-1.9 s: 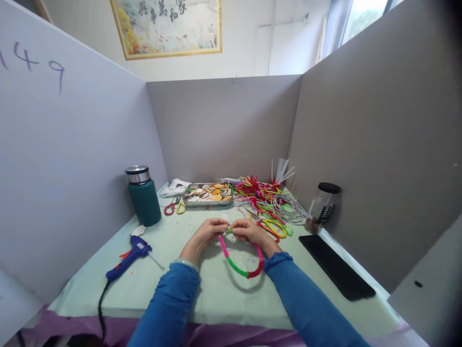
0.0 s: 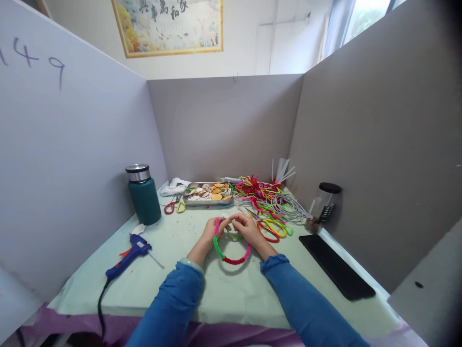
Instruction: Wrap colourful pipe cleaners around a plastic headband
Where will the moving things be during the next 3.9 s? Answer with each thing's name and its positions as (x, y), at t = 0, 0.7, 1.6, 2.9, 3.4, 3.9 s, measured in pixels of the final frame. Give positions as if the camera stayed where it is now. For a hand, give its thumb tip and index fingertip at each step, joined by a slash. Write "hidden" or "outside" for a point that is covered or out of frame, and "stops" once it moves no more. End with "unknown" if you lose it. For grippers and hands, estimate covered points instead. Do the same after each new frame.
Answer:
light green pipe cleaner: (231, 235) (225, 245) (231, 238) (238, 221) (236, 214) (236, 215)
left hand: (233, 220)/(230, 229) (230, 217)/(226, 230) (232, 222)/(229, 218) (231, 221)/(228, 223) (229, 223)/(225, 224) (231, 223)/(230, 222)

